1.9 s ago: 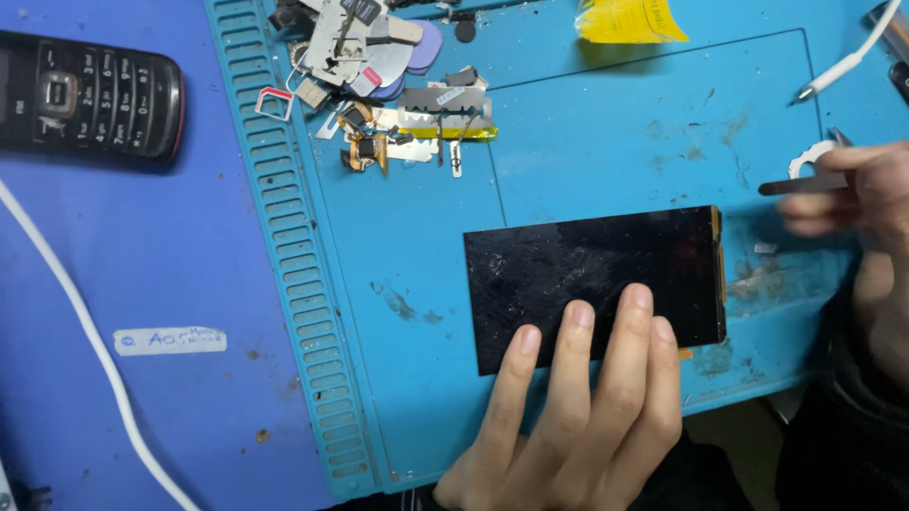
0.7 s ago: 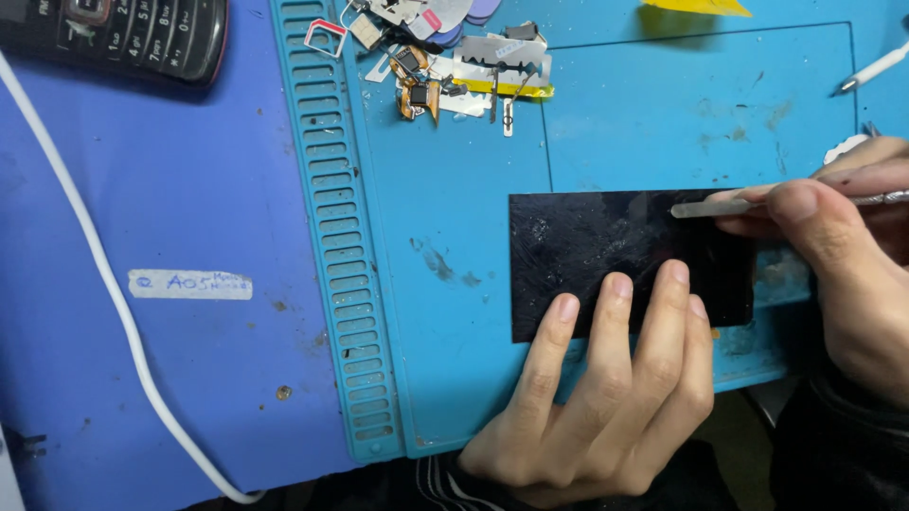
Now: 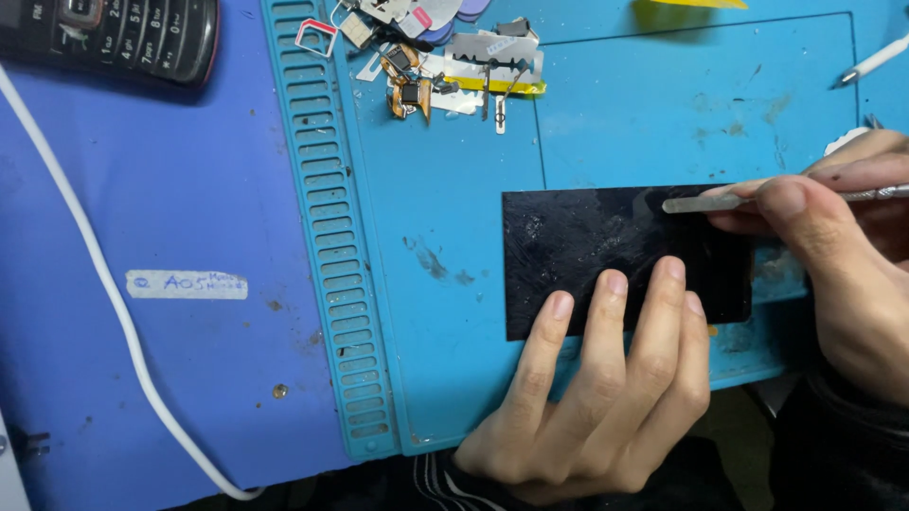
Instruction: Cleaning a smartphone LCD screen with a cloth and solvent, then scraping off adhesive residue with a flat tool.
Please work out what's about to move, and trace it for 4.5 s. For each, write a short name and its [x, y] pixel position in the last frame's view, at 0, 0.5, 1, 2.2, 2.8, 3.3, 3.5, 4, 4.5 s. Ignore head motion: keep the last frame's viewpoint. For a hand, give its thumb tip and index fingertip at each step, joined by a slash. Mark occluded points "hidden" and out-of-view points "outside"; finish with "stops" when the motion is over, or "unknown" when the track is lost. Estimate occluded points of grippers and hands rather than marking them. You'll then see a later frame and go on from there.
flat metal scraper tool: [842, 196] [850, 201] [847, 195] [851, 195] [838, 209] [843, 209] [833, 213] [831, 210] [819, 220]
right hand: [783, 190]/[776, 183] [795, 192]/[797, 176] [789, 191]/[796, 175] [784, 193]/[809, 171] [777, 202]/[798, 185] [760, 207]/[747, 206] [760, 210]/[782, 193] [755, 208]/[743, 212] [739, 207]/[740, 221]

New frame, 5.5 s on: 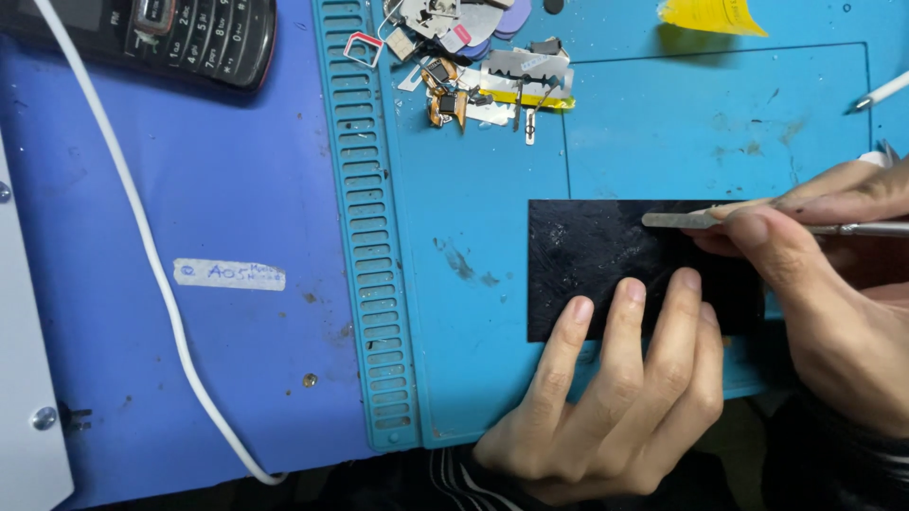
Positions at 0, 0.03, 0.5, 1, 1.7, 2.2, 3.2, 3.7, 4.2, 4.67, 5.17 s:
flat metal scraper tool: [825, 230] [821, 231] [821, 229] [835, 218] outside outside [875, 240] [905, 227] [899, 234] [888, 247] [818, 227]
left hand: [696, 314]/[700, 294] [696, 315]/[700, 295] [691, 312]/[699, 294] [706, 319]/[705, 303] [707, 320]/[729, 311] [707, 333]/[726, 318] [704, 318]/[718, 306] [708, 319]/[717, 307] [713, 326]/[721, 298] [719, 329]/[726, 304] [648, 277]/[659, 272]
right hand: [744, 228]/[729, 232] [743, 230]/[728, 233] [739, 222]/[728, 228] [799, 198]/[794, 198] [874, 212]/outside [831, 227]/[884, 198] [798, 227]/[780, 230] [859, 214]/[853, 200] [834, 222]/[794, 226] [819, 233]/[835, 218] [733, 229]/[775, 231]

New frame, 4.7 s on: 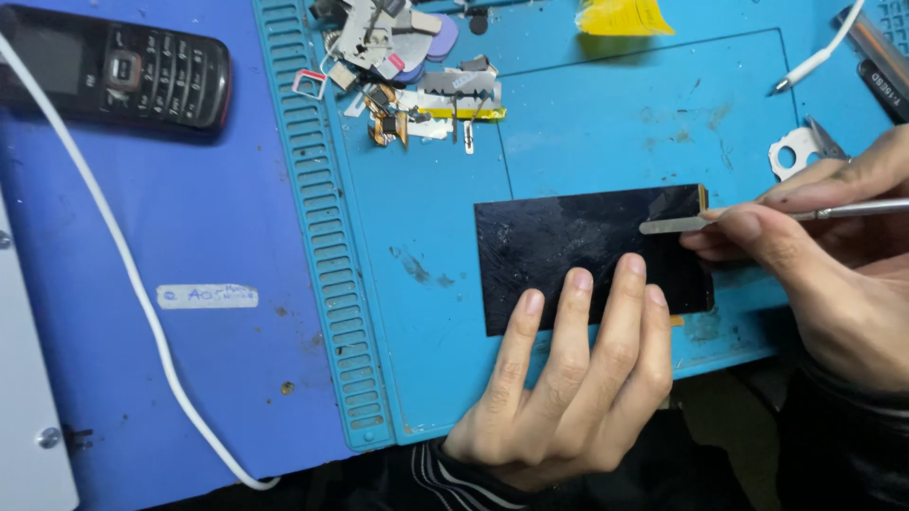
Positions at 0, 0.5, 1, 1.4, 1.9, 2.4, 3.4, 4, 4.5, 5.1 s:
flat metal scraper tool: [812, 216] [750, 204] [766, 204] [767, 213] [825, 196] [819, 191] [786, 191] [771, 192] stops
left hand: [650, 307]/[650, 283] [603, 268]/[608, 262] [607, 267]/[625, 268] [613, 274]/[628, 277] [631, 298]/[639, 293] [612, 293]/[621, 276] [617, 276]/[612, 258] [614, 272]/[609, 252] [614, 279]/[610, 260] [613, 279]/[608, 260]
right hand: [750, 209]/[764, 194] [674, 215]/[712, 212] [688, 215]/[720, 206] [699, 220]/[731, 209] [755, 205]/[797, 184] [742, 189]/[822, 157] [723, 188]/[710, 198] [710, 197]/[694, 201] [739, 178]/[714, 182] [707, 186]/[697, 191]

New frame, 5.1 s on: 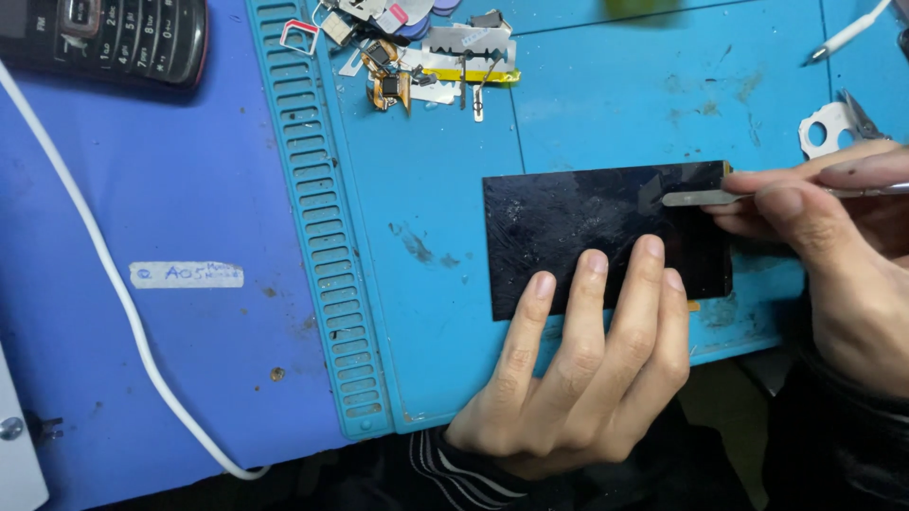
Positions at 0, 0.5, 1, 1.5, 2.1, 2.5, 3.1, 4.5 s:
flat metal scraper tool: [841, 193] [836, 197] [829, 195] [823, 197] [824, 200] [824, 200] [819, 197] [809, 203]
right hand: [765, 184]/[750, 189] [765, 188]/[746, 195] [756, 188]/[739, 194] [749, 193]/[727, 192] [756, 199]/[773, 172] [761, 203]/[800, 160] [746, 196]/[718, 191] [730, 204]/[728, 209]

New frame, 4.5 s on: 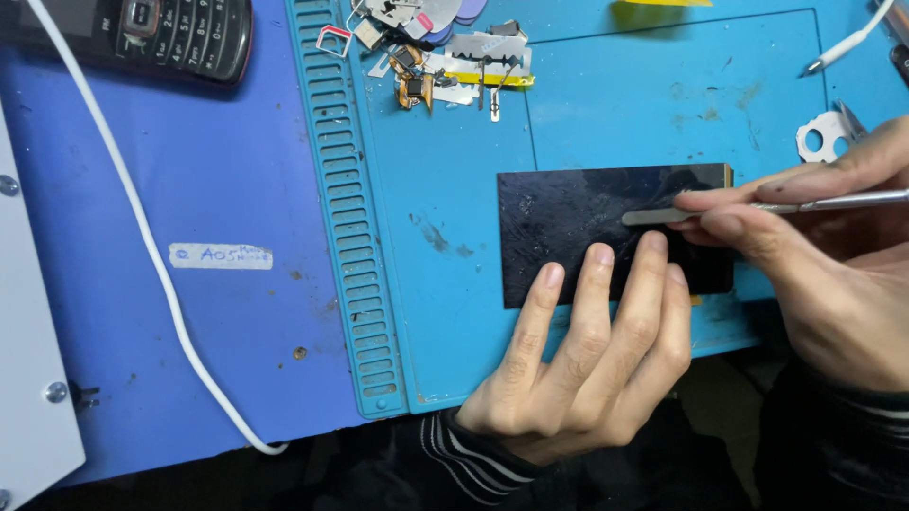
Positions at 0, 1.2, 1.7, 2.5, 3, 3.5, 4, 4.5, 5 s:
flat metal scraper tool: [804, 207] [845, 212] [845, 212] [845, 212] [845, 212] [845, 212] [845, 212] [845, 212] hidden
off-white cleaning cloth: hidden outside outside outside outside outside [739, 453] [788, 435] [809, 237]
left hand: [670, 282]/[667, 261] [744, 463]/[710, 329] outside/[759, 368] outside unknown
right hand: [729, 209]/[727, 214] outside unknown

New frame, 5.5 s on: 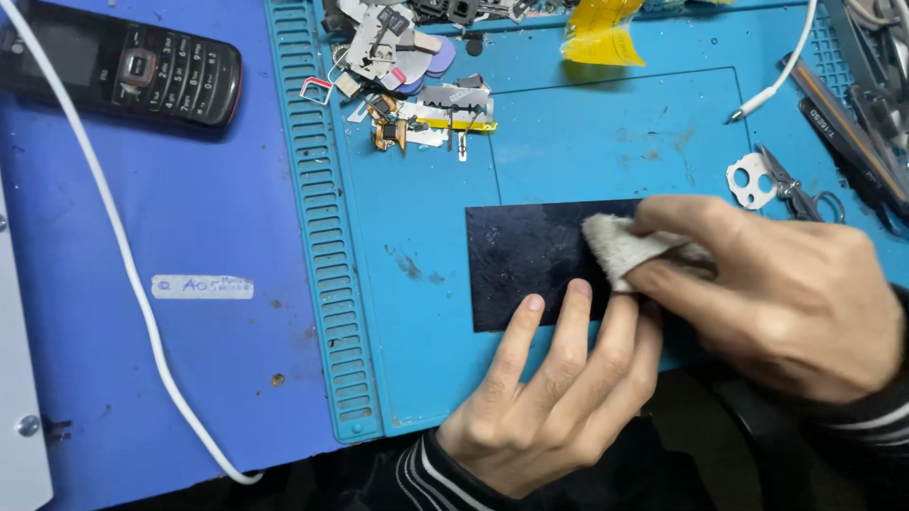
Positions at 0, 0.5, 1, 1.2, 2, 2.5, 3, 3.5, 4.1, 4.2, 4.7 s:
off-white cleaning cloth: [639, 250] [695, 255] [684, 239] [667, 234] [674, 241] [678, 243] [678, 240] [673, 237] [688, 236] [684, 235] [688, 227]
right hand: [693, 291]/[642, 252] [729, 287]/[687, 269] [725, 269]/[698, 225] [731, 263]/[682, 227] [715, 267]/[681, 240] [705, 262]/[695, 218] [714, 250]/[686, 239] [697, 251]/[692, 216] [700, 256]/[697, 263] [693, 260]/[692, 239] [694, 252]/[680, 242]

